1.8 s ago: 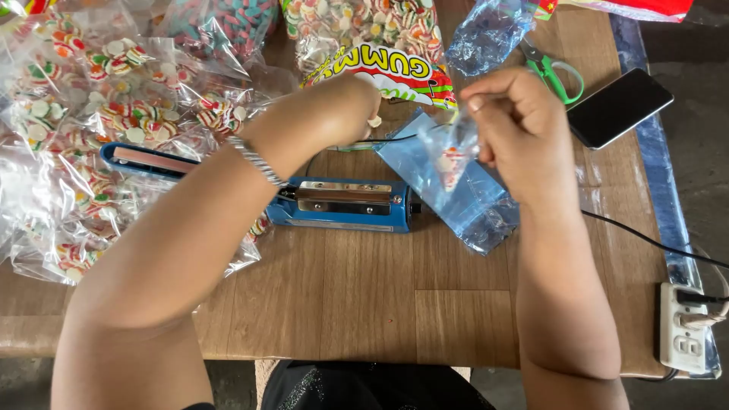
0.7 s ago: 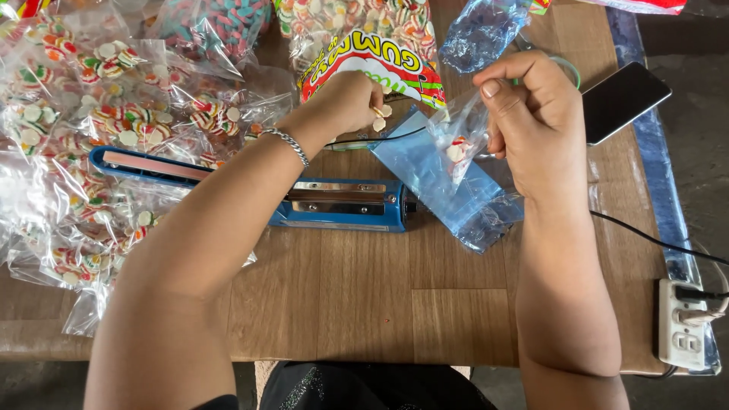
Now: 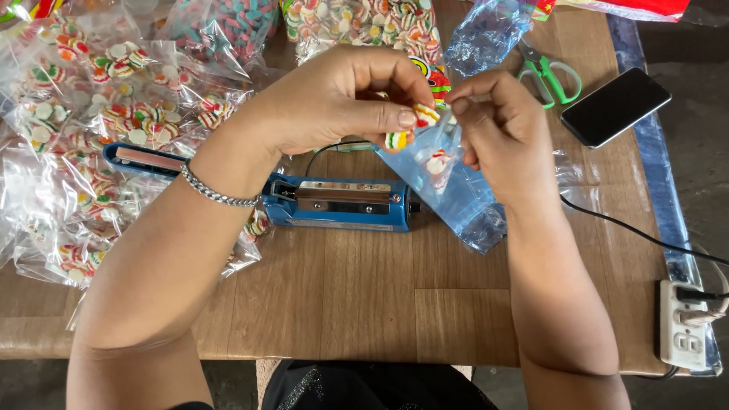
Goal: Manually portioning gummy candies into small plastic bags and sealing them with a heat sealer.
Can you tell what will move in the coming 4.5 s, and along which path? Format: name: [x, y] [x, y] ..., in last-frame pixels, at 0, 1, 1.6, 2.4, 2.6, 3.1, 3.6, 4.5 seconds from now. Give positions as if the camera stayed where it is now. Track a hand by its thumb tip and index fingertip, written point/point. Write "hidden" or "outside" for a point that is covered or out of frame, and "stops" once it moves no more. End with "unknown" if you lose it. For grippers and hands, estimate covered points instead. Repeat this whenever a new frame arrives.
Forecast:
small clear plastic bag: [439, 154] [435, 156] [447, 150] [433, 164] [435, 160] [438, 172] [446, 151] [456, 153]
pinch of burger-shaped gummy candies: [411, 126] [437, 167] hidden hidden hidden hidden hidden hidden
pinch of burger-shaped gummy candies: hidden hidden hidden [433, 119] [444, 112] [452, 129] [447, 161] hidden
left hand: [415, 122]/[428, 109] [406, 124]/[407, 126] [382, 122]/[386, 127] [441, 111]/[438, 99] [451, 106]/[448, 91] [452, 145]/[444, 124] [403, 92]/[389, 103] [376, 131]/[390, 139]
right hand: [461, 99]/[454, 101] [458, 101]/[453, 103] [470, 97]/[461, 100] [445, 112]/[440, 109] [455, 108]/[445, 105] [465, 107]/[452, 112] [479, 96]/[469, 95] [482, 94]/[472, 95]

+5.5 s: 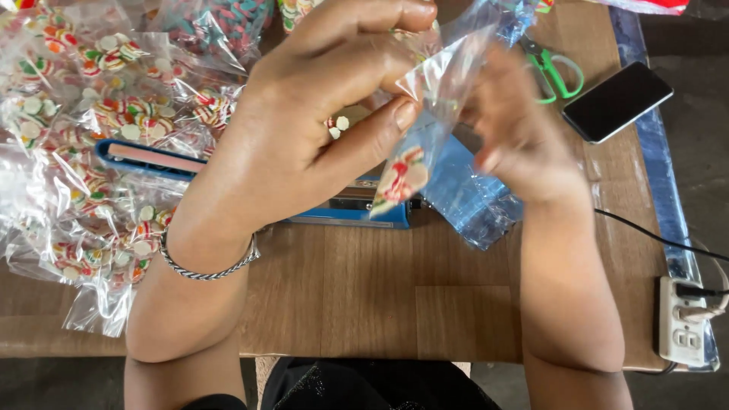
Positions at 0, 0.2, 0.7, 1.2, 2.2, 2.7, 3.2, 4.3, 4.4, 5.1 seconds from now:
small clear plastic bag: [424, 137] [381, 166] [340, 176] [329, 180] [334, 277] [345, 208] [352, 204] [345, 214] [348, 214] [354, 226]
blue heat sealer with hinged arm: [336, 212] [336, 212] [336, 212] [336, 212] [336, 212] [336, 212] [336, 212] [336, 212] [336, 212] [381, 212]
left hand: [403, 92]/[405, 94] [345, 100]/[351, 115] [256, 154]/[272, 161] [276, 155]/[252, 176] [306, 281]/[271, 274] [331, 161]/[316, 150] [338, 158]/[326, 146] outside outside/[50, 124] [387, 145]/[410, 116]
right hand: [485, 164]/[476, 38] [379, 246]/[347, 178] [366, 230]/[353, 197] [358, 215]/[343, 194] [367, 272]/[365, 264] [368, 168]/[373, 172] [370, 168]/[378, 170] [374, 171]/[350, 173] [379, 171]/[353, 172] [389, 171]/[376, 174]

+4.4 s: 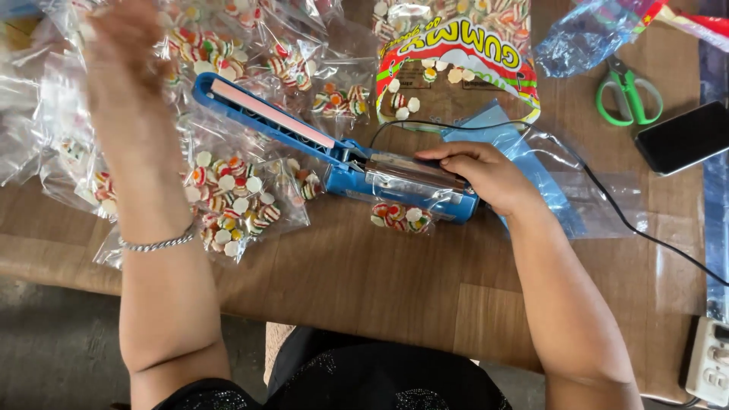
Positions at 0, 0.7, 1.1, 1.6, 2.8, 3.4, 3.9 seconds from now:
small clear plastic bag: [404, 198] [403, 211] [401, 210] [413, 212] [420, 212] [406, 205] [397, 189]
blue heat sealer with hinged arm: [378, 184] [437, 202] [365, 154] [365, 158] [366, 158] [363, 151] [356, 182]
left hand: [86, 33]/[151, 39] [495, 136]/[527, 110] [525, 157]/[536, 131] [524, 158]/[526, 135] [543, 160]/[532, 130] [537, 179]/[533, 133] [413, 63]/[460, 64]
right hand: [447, 160]/[419, 156] [451, 162]/[436, 163] [442, 149]/[428, 149] [449, 183]/[437, 182] [467, 216]/[454, 210] [445, 156]/[431, 149] [440, 154]/[417, 146]

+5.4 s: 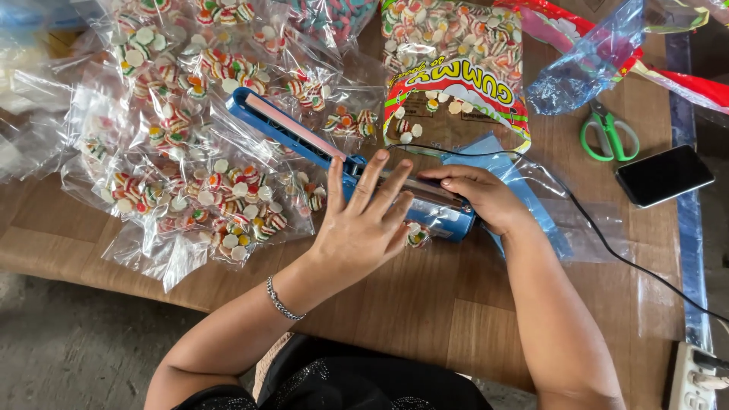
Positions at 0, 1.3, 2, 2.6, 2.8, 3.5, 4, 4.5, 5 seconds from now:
small clear plastic bag: hidden hidden [580, 218] [580, 218] [555, 220] [456, 140] [449, 119] [452, 144] [467, 134]
left hand: [408, 226]/[407, 200] [407, 220]/[408, 194] [410, 306]/[406, 295] [358, 275]/[367, 266] [355, 274]/[364, 268] [408, 124]/[409, 121] [410, 118]/[409, 86] [474, 202]/[453, 170] [433, 128]/[437, 131]
right hand: [442, 180]/[423, 168] [440, 181]/[423, 165] [515, 156]/[500, 136] [568, 271]/[582, 233] [581, 251]/[578, 252] [500, 184]/[524, 101] [523, 132]/[530, 145] [469, 167]/[480, 174] [471, 154]/[490, 169]

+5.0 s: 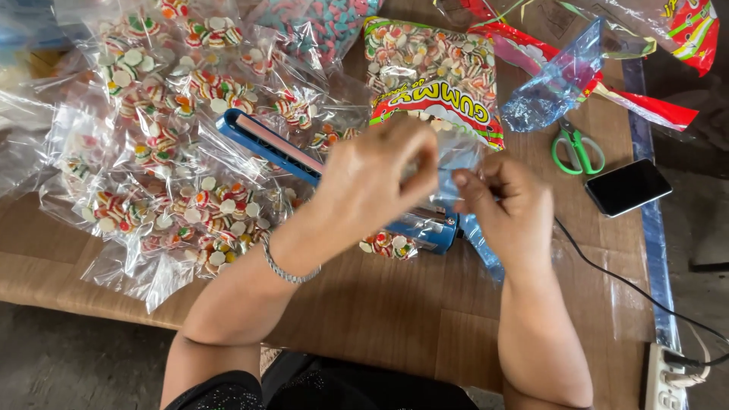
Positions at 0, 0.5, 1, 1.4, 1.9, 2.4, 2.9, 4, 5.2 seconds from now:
small clear plastic bag: [458, 162] [540, 174] [484, 165] [469, 178] [472, 186] [495, 165] [501, 164] [496, 179] [521, 168]
pinch of burger-shaped gummy candies: hidden hidden hidden [467, 149] [472, 164] [476, 177] [478, 175] hidden hidden
left hand: [424, 153]/[427, 155] [428, 155]/[416, 160] [398, 151]/[400, 149] [457, 151]/[474, 153] [464, 167]/[480, 142] [392, 148]/[392, 149] [392, 148]/[396, 140] [492, 180]/[507, 158] [406, 136]/[407, 133]
right hand: [459, 176]/[476, 189] [561, 144]/[558, 139] [489, 146]/[487, 135] [477, 144]/[474, 143] [481, 145]/[476, 144] [506, 134]/[502, 129] [509, 131]/[504, 128] [501, 144]/[497, 149] [533, 132]/[532, 126]

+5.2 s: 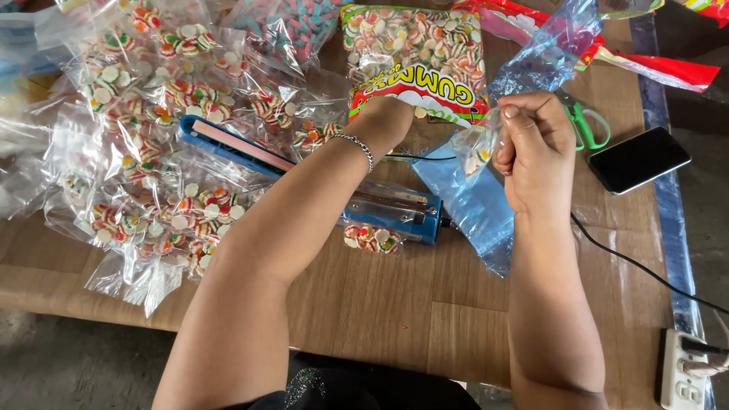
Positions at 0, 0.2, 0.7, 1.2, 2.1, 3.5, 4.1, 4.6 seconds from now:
small clear plastic bag: [476, 148] [471, 149] [456, 158] [453, 170] [455, 163] [397, 151] [378, 158] [366, 148]
pinch of burger-shaped gummy candies: hidden hidden [404, 145] [476, 129] hidden hidden hidden hidden
left hand: [396, 123]/[397, 119] [396, 118]/[397, 114] [429, 125]/[423, 133] [480, 136]/[483, 129] [397, 155]/[389, 141] [362, 107]/[371, 118] [329, 134]/[340, 137] [307, 132]/[321, 136]
right hand: [507, 107]/[505, 101] [500, 109]/[498, 103] [483, 116]/[480, 119] [486, 113]/[479, 124] [484, 119]/[481, 110] [426, 206]/[404, 145] [413, 193]/[404, 159] [404, 194]/[404, 160]

